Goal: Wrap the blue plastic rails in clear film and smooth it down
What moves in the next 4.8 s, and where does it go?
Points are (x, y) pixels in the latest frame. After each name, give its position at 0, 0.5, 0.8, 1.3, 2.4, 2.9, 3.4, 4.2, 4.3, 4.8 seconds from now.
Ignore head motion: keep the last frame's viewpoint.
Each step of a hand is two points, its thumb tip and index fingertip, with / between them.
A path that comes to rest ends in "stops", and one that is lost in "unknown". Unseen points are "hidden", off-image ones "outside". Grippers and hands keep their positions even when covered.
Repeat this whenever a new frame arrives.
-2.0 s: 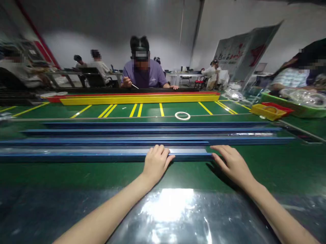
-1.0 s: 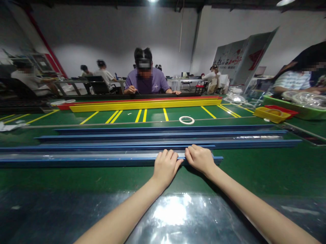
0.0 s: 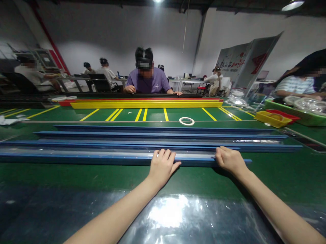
long blue plastic rail lined with clear film: (125, 155) (131, 155) (133, 155) (131, 156) (133, 155) (133, 155) (133, 154) (130, 156) (129, 156) (125, 155)
left hand: (180, 163)/(175, 156) (180, 162)/(172, 161) (179, 162)/(171, 162) (180, 162)/(171, 161) (178, 162)/(169, 155) (177, 163)/(167, 160) (177, 162)/(171, 157) (178, 161)/(170, 160) stops
right hand: (216, 151)/(218, 157) (216, 150)/(219, 157) (216, 150)/(219, 158) (216, 150)/(219, 158) (216, 151)/(218, 158) (215, 150)/(218, 158) (215, 150)/(218, 158) (214, 150)/(218, 158) (214, 151)/(218, 159) (192, 152)/(191, 144)

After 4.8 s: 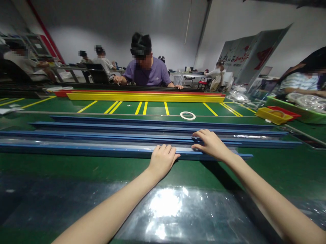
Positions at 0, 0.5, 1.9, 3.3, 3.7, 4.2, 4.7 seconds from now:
right hand: (193, 146)/(193, 138) (185, 147)/(187, 139) (191, 145)/(185, 138) (191, 145)/(186, 138) (191, 144)/(187, 139) (191, 144)/(187, 139) (188, 145)/(188, 139)

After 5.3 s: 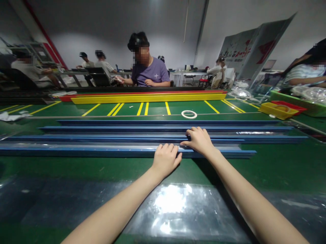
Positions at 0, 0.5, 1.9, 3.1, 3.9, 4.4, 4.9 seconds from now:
long blue plastic rail lined with clear film: (128, 148) (127, 148) (128, 148) (142, 147) stops
left hand: (180, 153)/(176, 152) (181, 153)/(176, 152) (181, 154)/(174, 144) (181, 154)/(171, 153) stops
right hand: (182, 143)/(188, 137) (196, 143)/(197, 137) (187, 141)/(191, 147) (223, 141)/(225, 149) stops

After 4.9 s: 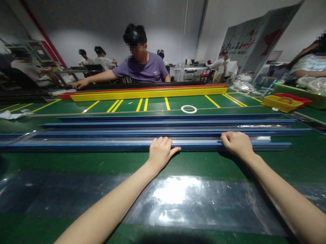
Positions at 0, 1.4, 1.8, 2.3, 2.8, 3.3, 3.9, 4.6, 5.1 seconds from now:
long blue plastic rail lined with clear film: (144, 142) (144, 143) (143, 143) (143, 143) (144, 142) (143, 142) (145, 143) (163, 143) (164, 143)
left hand: (180, 148)/(169, 147) (180, 148)/(172, 143) (179, 149)/(172, 143) (180, 148)/(172, 144) (180, 148)/(171, 145) (180, 148)/(171, 146) (179, 149)/(175, 142) (179, 148)/(171, 147) (180, 148)/(170, 147)
right hand: (222, 135)/(224, 143) (182, 150)/(181, 145) (178, 149)/(176, 143) (183, 149)/(181, 145) (183, 137)/(188, 143) (182, 137)/(188, 142) (189, 136)/(194, 142) (221, 136)/(224, 143) (220, 136)/(223, 144)

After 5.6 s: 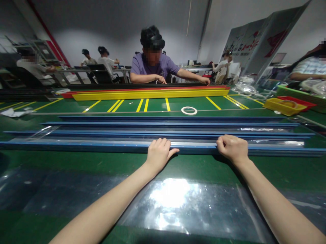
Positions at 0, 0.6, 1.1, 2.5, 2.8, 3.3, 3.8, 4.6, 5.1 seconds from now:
right hand: (220, 139)/(223, 146) (219, 139)/(222, 146) (219, 138)/(222, 146) (218, 139)/(221, 146) (216, 138)/(220, 147) (191, 140)/(194, 131) (188, 139)/(193, 133) (200, 135)/(202, 143) (192, 145)/(192, 146)

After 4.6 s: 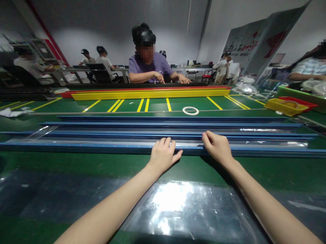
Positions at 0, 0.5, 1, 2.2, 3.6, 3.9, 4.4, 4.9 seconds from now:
long blue plastic rail lined with clear film: (165, 144) (166, 144) (167, 144) (182, 145) stops
right hand: (203, 135)/(205, 143) (195, 146)/(195, 147) (196, 141)/(200, 146) (228, 137)/(228, 144) (204, 140)/(207, 148) (214, 135)/(215, 145) (226, 132)/(221, 140) (218, 137)/(218, 143)

